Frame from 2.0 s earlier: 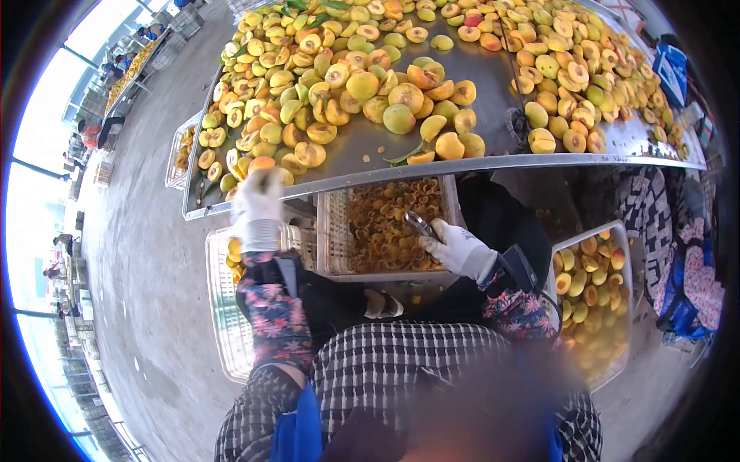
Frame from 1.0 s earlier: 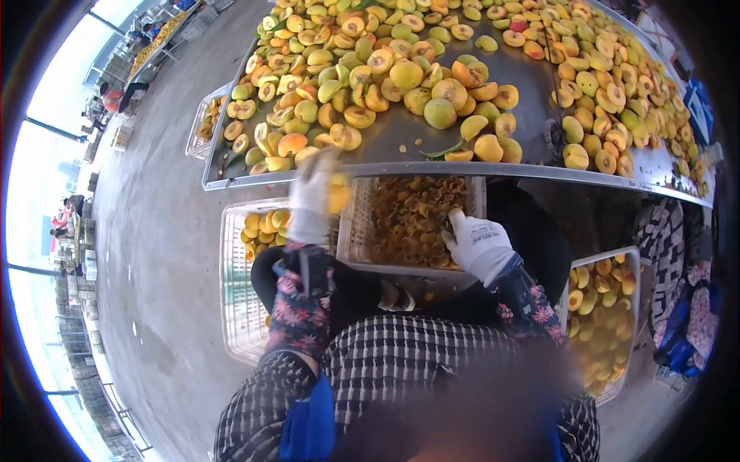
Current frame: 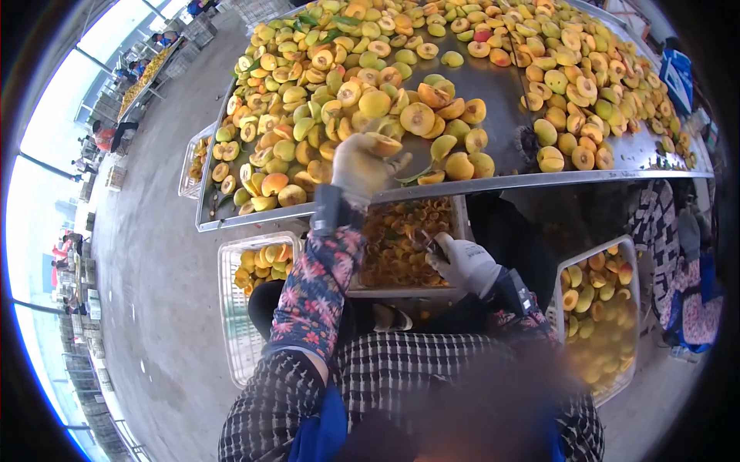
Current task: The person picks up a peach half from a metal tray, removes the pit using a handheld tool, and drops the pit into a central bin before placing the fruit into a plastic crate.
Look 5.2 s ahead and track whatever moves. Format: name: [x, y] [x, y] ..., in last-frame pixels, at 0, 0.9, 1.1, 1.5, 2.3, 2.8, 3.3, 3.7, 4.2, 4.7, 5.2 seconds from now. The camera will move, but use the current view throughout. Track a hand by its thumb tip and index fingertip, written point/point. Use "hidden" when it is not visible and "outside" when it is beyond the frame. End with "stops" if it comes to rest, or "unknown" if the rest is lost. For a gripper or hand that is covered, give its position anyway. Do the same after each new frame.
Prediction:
metal pitting tool: [429, 244] [395, 235] [402, 241] [405, 243] [405, 243] [402, 243] [412, 240] [420, 251] [426, 248] [440, 196] [406, 214]
greenish peach half: [383, 146] [378, 212] [380, 219] [384, 225] [394, 224] [395, 223] [373, 211] hidden hidden hidden hidden
yellow peach half: [431, 178] [431, 178] [431, 178] [431, 178] [431, 178] [431, 178] [431, 178] [431, 178] [423, 162] [417, 220] [394, 234]
green leaf: [414, 176] [414, 176] [414, 176] [414, 176] [414, 176] [414, 176] [414, 176] [414, 176] [409, 151] [370, 209] hidden
left hand: [374, 135]/[384, 127] [347, 177]/[380, 185] [349, 183]/[387, 192] [357, 186]/[385, 204] [389, 187]/[403, 212] [378, 180]/[389, 204] [360, 181]/[371, 192] [334, 178]/[326, 171] [430, 172]/[412, 156] [387, 220]/[393, 217] [372, 200]/[402, 205]
right hand: [432, 257]/[441, 247] [390, 249]/[402, 233] [400, 251]/[408, 233] [404, 255]/[412, 238] [400, 258]/[399, 244] [407, 252]/[404, 263] [412, 262]/[406, 257] [426, 267]/[429, 242] [431, 263]/[434, 244] [426, 222]/[422, 212] [406, 234]/[408, 212]

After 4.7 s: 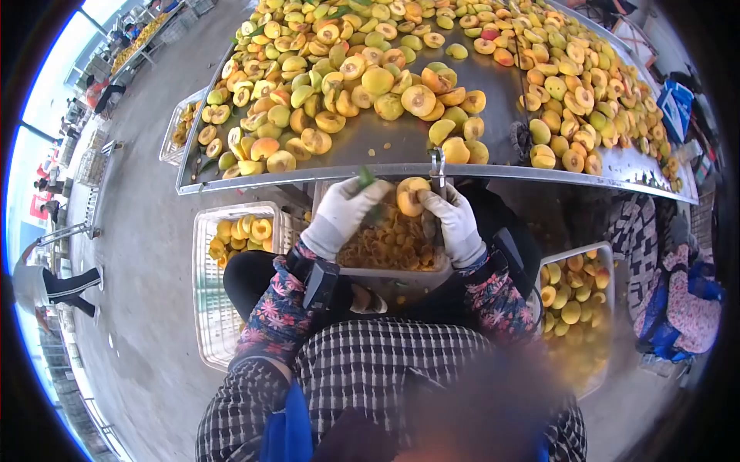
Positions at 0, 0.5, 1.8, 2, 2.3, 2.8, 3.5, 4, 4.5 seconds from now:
metal pitting tool: [438, 173] [404, 187] [402, 227] [401, 226] [397, 226] [403, 212] [418, 235] [411, 231] [417, 174]
yellow peach half: [413, 195] [388, 207] [383, 206] [384, 206] [388, 206] [395, 196] hidden hidden hidden
yellow peach half: [316, 141] [316, 141] [316, 141] [316, 141] [316, 141] [316, 141] [316, 141] [324, 144] [383, 159]
left hand: [384, 191]/[388, 190] [370, 170]/[398, 179] [363, 168]/[388, 186] [366, 168]/[393, 189] [386, 167]/[402, 197] [382, 152]/[397, 177] [280, 148]/[265, 142] [335, 146]/[320, 129] [365, 150]/[374, 135]
right hand: [423, 197]/[418, 187] [402, 206]/[405, 185] [401, 241]/[408, 220] [398, 239]/[403, 218] [395, 238]/[394, 223] [409, 219]/[400, 235] [417, 248]/[426, 242] [413, 248]/[421, 238] [412, 209]/[409, 188]

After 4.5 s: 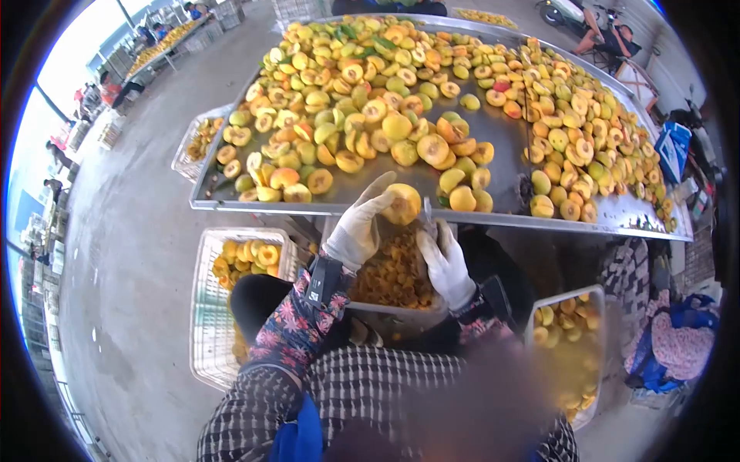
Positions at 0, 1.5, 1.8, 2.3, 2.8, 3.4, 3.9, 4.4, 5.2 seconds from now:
metal pitting tool: [429, 219] [413, 249] [415, 244] [408, 250] [417, 245] [426, 275] [422, 263] [418, 250] [422, 253]
yellow peach half: [400, 203] [410, 228] [416, 226] [412, 232] [413, 227] hidden hidden hidden hidden
yellow peach half: [320, 181] [320, 181] [320, 181] [320, 181] [320, 181] [320, 181] [319, 177] [340, 209] [394, 249]
left hand: [386, 193]/[394, 180] [403, 195]/[416, 209] [404, 200]/[418, 202] [403, 194]/[414, 212] [395, 188]/[409, 200] [253, 190]/[242, 181] [327, 178]/[315, 166] [346, 202]/[342, 183] [405, 249]/[403, 244]
right hand: [421, 250]/[421, 232] [411, 260]/[412, 242] [413, 255]/[408, 255] [406, 259]/[396, 252] [417, 256]/[408, 268] [425, 284]/[437, 274] [424, 279]/[431, 259] [419, 266]/[423, 247] [420, 270]/[433, 238]

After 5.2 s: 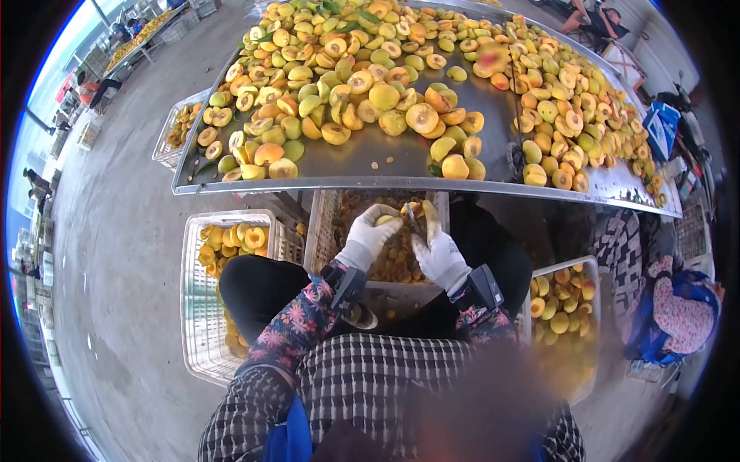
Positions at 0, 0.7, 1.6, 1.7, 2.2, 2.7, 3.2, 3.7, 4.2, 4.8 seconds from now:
metal pitting tool: [417, 223] [423, 207] [398, 237] [398, 237] [384, 218] [390, 209] [389, 212] [393, 217] [395, 205] [400, 215]
yellow peach half: [387, 221] [352, 224] [378, 222] [381, 220] [377, 194] [380, 195] [374, 186] [378, 198] [384, 191] [388, 200]
left hand: [398, 220]/[396, 215] [321, 198]/[349, 199] [352, 189]/[376, 199] [355, 189]/[378, 199] [350, 168]/[371, 171] [361, 172]/[382, 179] [340, 160]/[373, 165] [351, 165]/[377, 177] [362, 164]/[383, 169] [372, 165]/[396, 181]
right hand: [416, 241]/[427, 207] [417, 225]/[427, 198] [402, 260]/[408, 233] [403, 259]/[409, 233] [391, 233]/[398, 217] [392, 238]/[399, 212] [385, 224]/[397, 204] [391, 235]/[401, 216] [393, 224]/[403, 210] [394, 244]/[403, 224]

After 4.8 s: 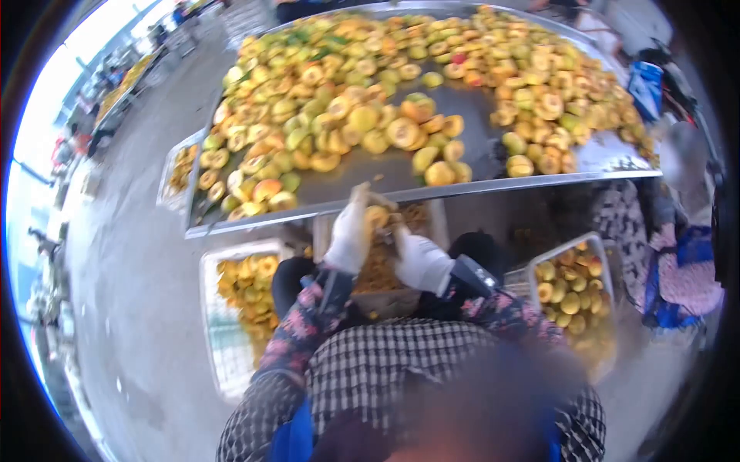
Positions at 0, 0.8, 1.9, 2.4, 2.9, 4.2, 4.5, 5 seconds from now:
metal pitting tool: [392, 229] [387, 241] [387, 236] [356, 191] [365, 207] [379, 210] [378, 221] [386, 216]
yellow peach half: [326, 161] [326, 161] [315, 160] [343, 181] [351, 191] [360, 200] [362, 204] [368, 203]
left hand: [357, 190]/[382, 200] [349, 178]/[370, 192] [312, 150]/[321, 143] [310, 168]/[339, 157] [328, 177]/[349, 172] [327, 177]/[357, 171] [328, 182]/[357, 175] [342, 174]/[368, 175]
right hand: [390, 256]/[396, 236] [395, 243]/[388, 253] [390, 256]/[393, 246] [363, 214]/[374, 196] [375, 231]/[382, 209] [377, 222]/[386, 206] [377, 233]/[387, 211] [383, 229]/[389, 207]

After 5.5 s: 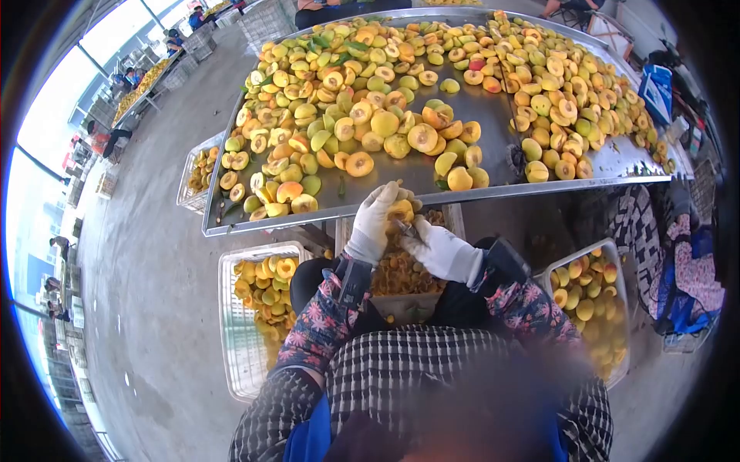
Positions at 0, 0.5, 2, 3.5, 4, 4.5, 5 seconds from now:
metal pitting tool: [406, 228] [409, 231] [418, 221] [411, 220] [418, 227] [429, 245] [417, 250]
orange peach half: [360, 164] [360, 164] [350, 171] [408, 207] [412, 204] [338, 209] hidden
left hand: [389, 185]/[405, 194] [393, 186]/[408, 195] [349, 160]/[350, 150] [403, 178]/[414, 188] [407, 175]/[420, 185] [329, 189]/[334, 185] [350, 161]/[334, 154]
right hand: [406, 244]/[408, 229] [419, 230]/[413, 251] [417, 243]/[412, 233] [410, 235]/[403, 237] [425, 230]/[416, 247] [435, 258]/[437, 241] [425, 263]/[428, 256]

